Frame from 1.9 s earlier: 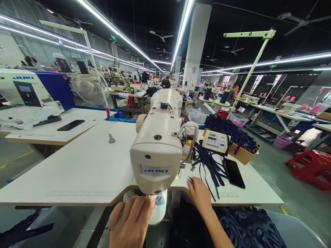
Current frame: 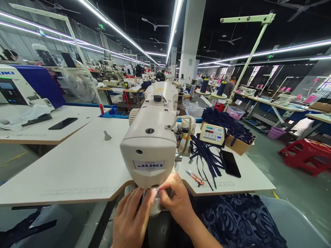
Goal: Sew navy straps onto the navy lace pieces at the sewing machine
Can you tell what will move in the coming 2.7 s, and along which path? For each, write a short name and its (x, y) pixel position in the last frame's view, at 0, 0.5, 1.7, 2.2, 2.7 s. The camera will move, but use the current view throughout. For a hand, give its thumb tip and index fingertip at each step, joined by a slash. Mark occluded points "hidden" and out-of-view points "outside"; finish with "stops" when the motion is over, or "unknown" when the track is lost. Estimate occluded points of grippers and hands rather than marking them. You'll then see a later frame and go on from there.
navy lace piece with straps: hidden (152, 216) (152, 198) (150, 199) (154, 194)
left hand: (147, 199)/(150, 192) (143, 216)/(149, 218) (148, 213)/(153, 208) (147, 213)/(151, 203) (150, 193)/(150, 193)
right hand: (163, 192)/(159, 193) (158, 217)/(148, 211) (158, 189)/(158, 196) (157, 189)/(158, 195) (159, 193)/(160, 195)

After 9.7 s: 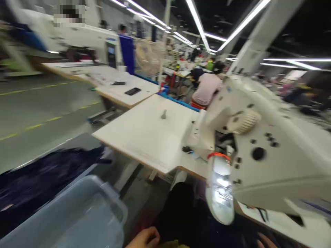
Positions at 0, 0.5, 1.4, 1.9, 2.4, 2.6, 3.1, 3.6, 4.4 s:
navy lace piece with straps: hidden outside outside outside outside outside (213, 238) outside outside

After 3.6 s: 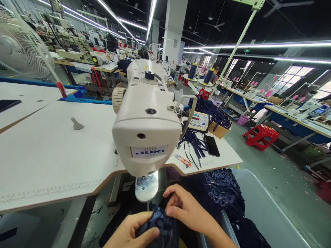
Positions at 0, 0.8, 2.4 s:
navy lace piece with straps: (158, 229) (159, 225) (145, 206)
left hand: (161, 224)/(162, 225) (160, 218)/(164, 209) (138, 198)/(137, 190)
right hand: (162, 221)/(161, 205) (166, 204)/(154, 212) (151, 193)/(149, 192)

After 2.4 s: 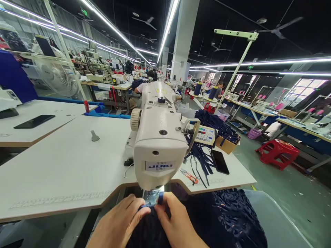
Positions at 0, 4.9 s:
navy lace piece with straps: (151, 224) (157, 216)
left hand: (145, 214)/(144, 205) (150, 218)/(163, 203)
right hand: (158, 210)/(156, 208) (164, 187)/(163, 191)

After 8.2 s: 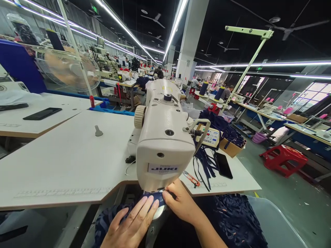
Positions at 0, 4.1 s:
navy lace piece with straps: (140, 217) (161, 231)
right hand: (166, 193)/(160, 196) (207, 193)/(205, 193)

